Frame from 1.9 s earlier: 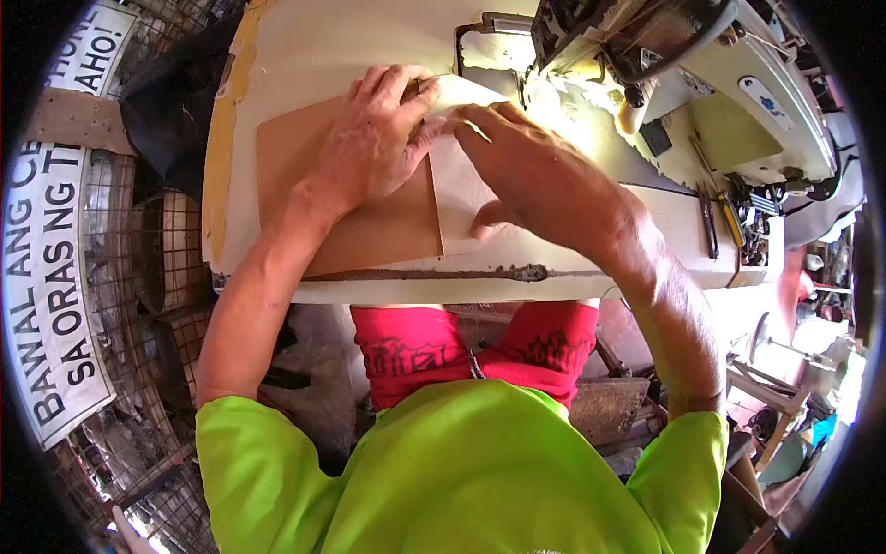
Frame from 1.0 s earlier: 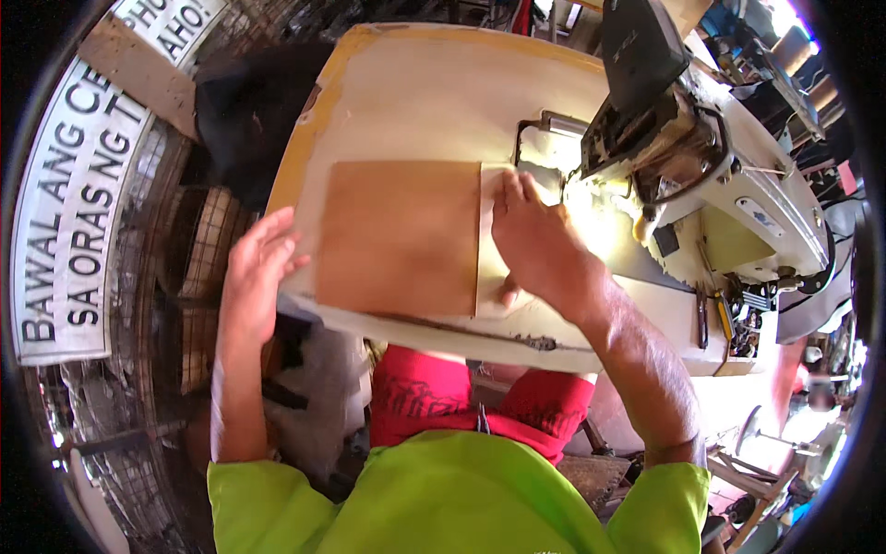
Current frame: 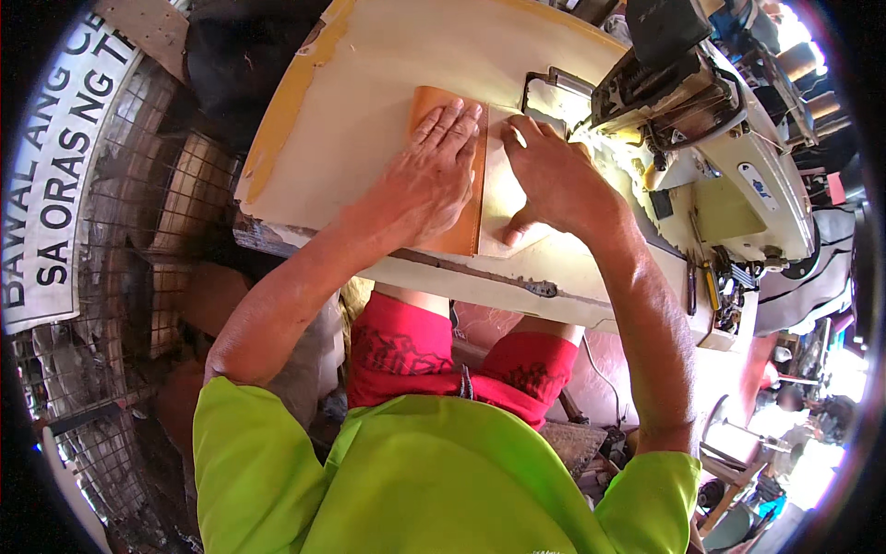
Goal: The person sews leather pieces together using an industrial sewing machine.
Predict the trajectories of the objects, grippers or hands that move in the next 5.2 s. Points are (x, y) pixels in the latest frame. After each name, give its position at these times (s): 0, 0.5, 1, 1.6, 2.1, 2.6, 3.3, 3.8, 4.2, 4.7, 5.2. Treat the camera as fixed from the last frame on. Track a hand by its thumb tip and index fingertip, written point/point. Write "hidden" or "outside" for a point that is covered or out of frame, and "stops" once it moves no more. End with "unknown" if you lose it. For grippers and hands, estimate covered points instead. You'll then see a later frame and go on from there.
orange-brown leather piece: (446, 173) (447, 176) (447, 173) (451, 175) (448, 184) (448, 185) (440, 165) (444, 163) (443, 177) (430, 184) (440, 191)
cream cardboard template: (507, 187) (504, 186) (506, 190) (509, 199) (509, 199) (509, 199) (509, 199) (509, 199) (509, 199) (512, 178) (533, 219)
left hand: (467, 171)/(473, 126) (473, 174)/(486, 128) (487, 181)/(482, 131) (480, 174)/(484, 133) (423, 138)/(437, 114) (427, 167)/(431, 97) (406, 206)/(427, 86) (389, 228)/(425, 87) (390, 221)/(458, 104) (436, 230)/(467, 167) (451, 226)/(479, 196)
right hand: (522, 239)/(516, 140) (521, 234)/(514, 139) (520, 231)/(506, 129) (483, 233)/(479, 101) (490, 240)/(481, 114) (487, 236)/(478, 115) (475, 199)/(480, 102) (483, 226)/(481, 101) (480, 222)/(480, 109) (504, 207)/(553, 165) (571, 254)/(582, 223)

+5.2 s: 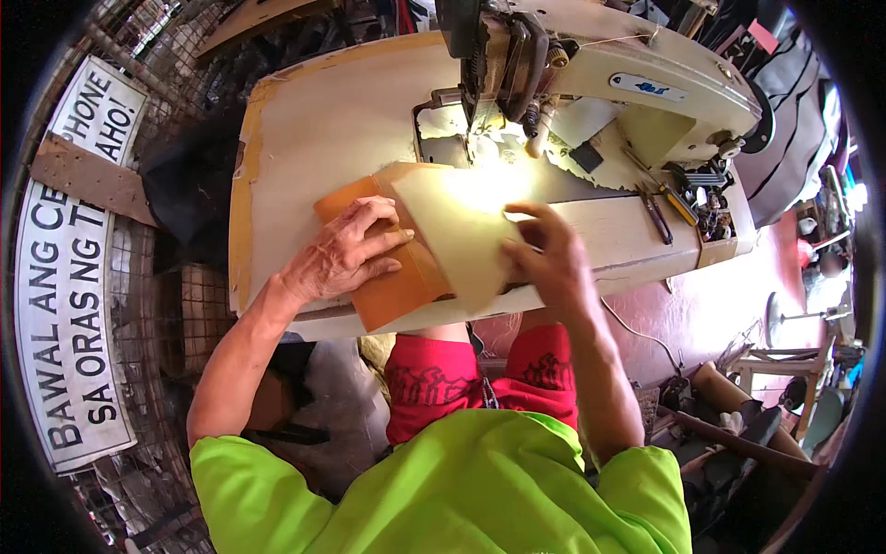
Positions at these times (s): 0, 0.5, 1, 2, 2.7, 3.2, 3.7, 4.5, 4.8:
orange-brown leather piece: (388, 242) (389, 212) (391, 208) (411, 172) stops
cream cardboard template: (464, 233) (600, 165) stops
black sewing machine handwheel: (757, 119) (757, 119) (757, 119) hidden hidden (754, 113) (780, 113) (774, 120) (742, 111)
left hand: (397, 270)/(408, 235) (405, 227)/(398, 206) (414, 245)/(443, 212) (447, 198)/(462, 168) (446, 198)/(461, 168) (450, 196)/(463, 170) (468, 193)/(464, 161) (460, 196)/(467, 164) (463, 197)/(469, 170)
right hand: (511, 247)/(511, 214) (494, 273)/(489, 234) (456, 282)/(454, 236) (478, 233)/(472, 181) (476, 238)/(470, 183) (762, 157)/(759, 131) (772, 115)/(770, 98) (766, 150)/(771, 142) (655, 196)/(668, 169)

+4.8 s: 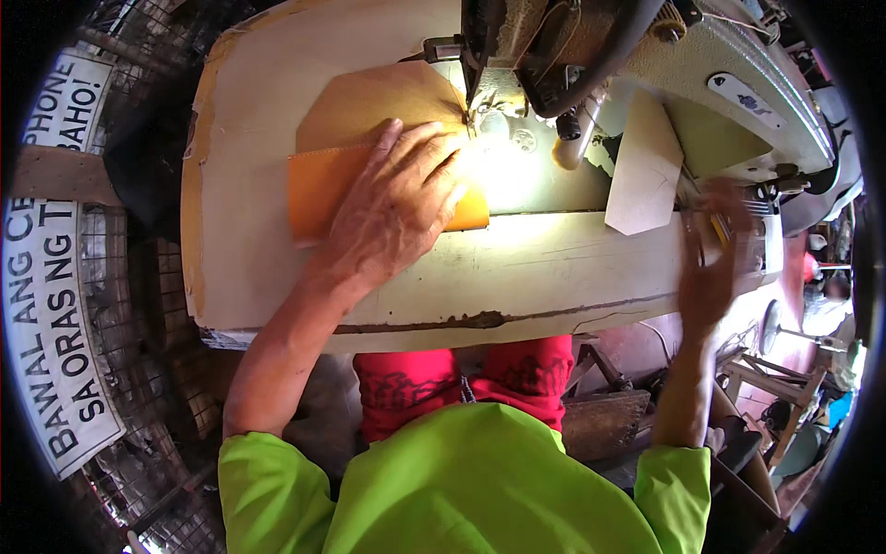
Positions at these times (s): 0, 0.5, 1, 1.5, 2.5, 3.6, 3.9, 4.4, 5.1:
orange-brown leather piece: (385, 150) (381, 131) (375, 86) (375, 77) (376, 81) (281, 249) (297, 261) (323, 264) (324, 266)
black thread snips: (693, 243) (693, 243) (693, 243) (693, 243) (693, 243) (693, 243) (693, 243) (682, 230) (440, 193)
black sewing machine handwheel: (826, 163) (830, 155) (832, 149) (833, 145) (837, 161) (824, 158) stops
left hand: (455, 190)/(467, 153) (459, 175)/(466, 140) (449, 127)/(451, 98) (459, 118)/(460, 85) (460, 124)/(463, 92) (334, 141)/(330, 128) (372, 155)/(364, 144) (406, 163)/(397, 155) (409, 158)/(405, 149)
right hand: (700, 221)/(724, 195) (495, 254)/(491, 209) (615, 214)/(620, 170) unknown

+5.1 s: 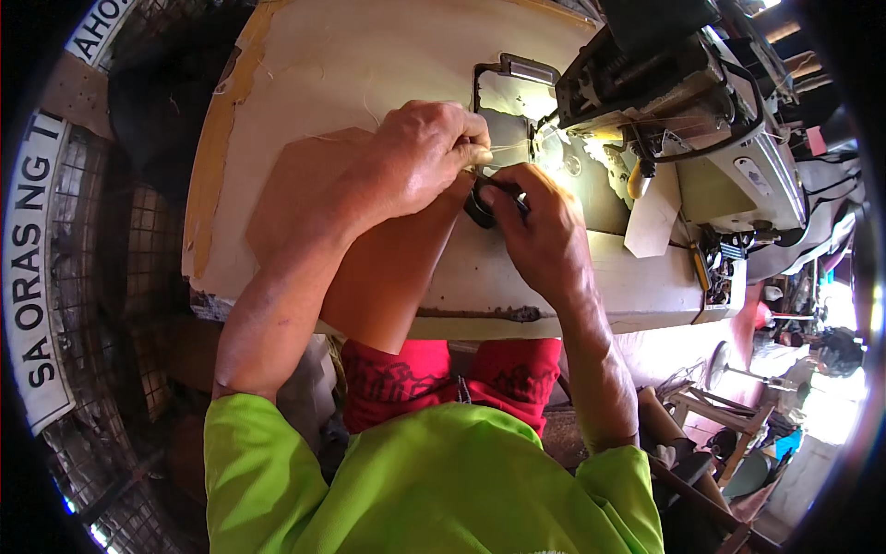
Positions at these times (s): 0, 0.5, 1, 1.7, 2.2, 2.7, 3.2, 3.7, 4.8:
orange-brown leather piece: (367, 242) (370, 232) (368, 244) (452, 263) (450, 264) (442, 219) (454, 216) (445, 217) (444, 217)
black thread snips: (496, 194) (689, 272) stops
black sewing machine handwheel: (798, 222) (798, 222) (798, 222) (798, 222) (798, 222) (801, 211) (803, 203) (804, 197) (804, 213)
left hand: (482, 155)/(477, 145) (481, 141)/(467, 133) (409, 181)/(452, 166) (496, 240)/(549, 222) (494, 238)/(542, 216) (497, 184)/(523, 159) (505, 156)/(525, 124) (512, 175)/(525, 149) (510, 173)/(521, 144)
right hand: (493, 199)/(508, 188) (684, 273)/(696, 264) (684, 263)/(696, 250) (526, 346)/(532, 308) (500, 346)/(507, 301) (522, 285)/(516, 247) (534, 307)/(534, 253) (815, 164)/(816, 144) (811, 178)/(812, 173)

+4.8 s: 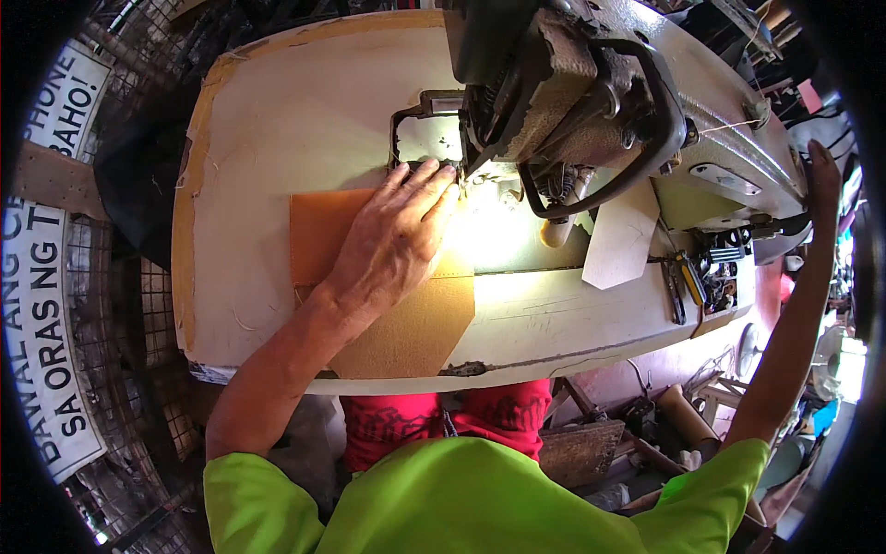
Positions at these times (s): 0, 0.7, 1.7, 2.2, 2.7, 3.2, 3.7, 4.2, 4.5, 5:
orange-brown leather piece: (382, 280) (382, 284) (382, 279) (378, 235) (377, 203) (376, 196) (375, 195) (376, 198) (375, 206) (367, 202)
black sewing machine handwheel: (810, 183) (809, 200) hidden hidden (806, 198) (806, 198) (805, 189) (805, 199) (805, 199) (786, 190)
left hand: (445, 222)/(452, 189) (453, 243)/(455, 205) (449, 233)/(467, 210) (441, 192)/(446, 171) (440, 229)/(447, 194) (444, 228)/(451, 192) (451, 246)/(459, 206) (452, 241)/(461, 207) (450, 256)/(463, 220) (471, 227)/(465, 151)
right hand: (812, 142)/(812, 136) (814, 219)/(823, 202) (460, 370)/(460, 333) (457, 331)/(461, 281) (452, 306)/(459, 255) (765, 275)/(777, 258) (799, 199)/(806, 182) (691, 266)/(713, 246) (697, 266)/(728, 246) (782, 196)/(787, 192)

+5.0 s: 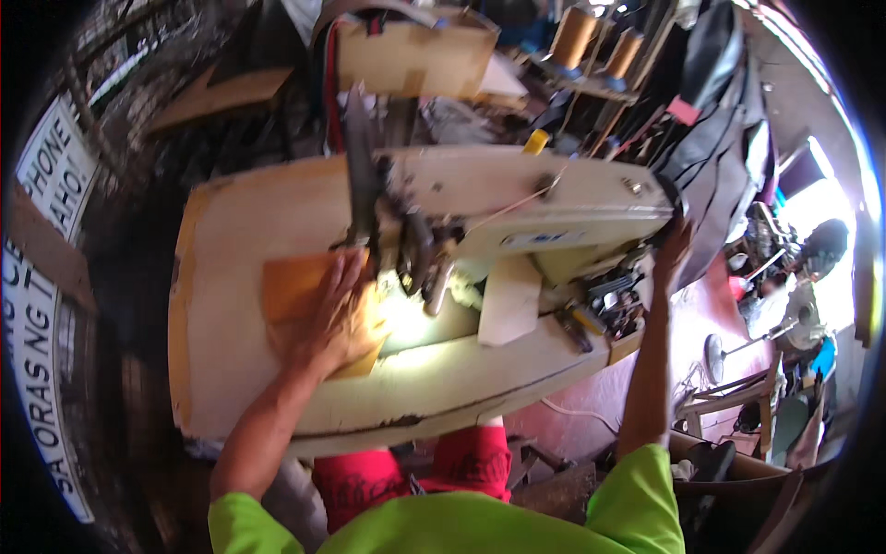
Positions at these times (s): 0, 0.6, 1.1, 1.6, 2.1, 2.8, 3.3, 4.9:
orange-brown leather piece: (318, 312) (241, 343) (277, 371) (304, 370) stops
black thread snips: (573, 331) (573, 331) (573, 318) (457, 363) (379, 340) (418, 360) (363, 337) hidden
black sewing machine handwheel: (670, 208) (665, 211) (668, 211) (668, 211) (668, 211) (668, 211) (668, 211) (686, 194)
left hand: (395, 322)/(381, 267) (305, 346)/(297, 323) (345, 345)/(332, 338) (356, 329)/(350, 324) (360, 328)/(355, 320) (358, 316)/(347, 316) (352, 319)/(348, 314) (373, 232)/(381, 200)
right hand: (669, 214)/(675, 208) (679, 215)/(686, 208) (575, 334)/(570, 316) (476, 362)/(462, 349) (386, 348)/(389, 334) (417, 364)/(421, 351) (352, 349)/(362, 330) (677, 165)/(683, 164)

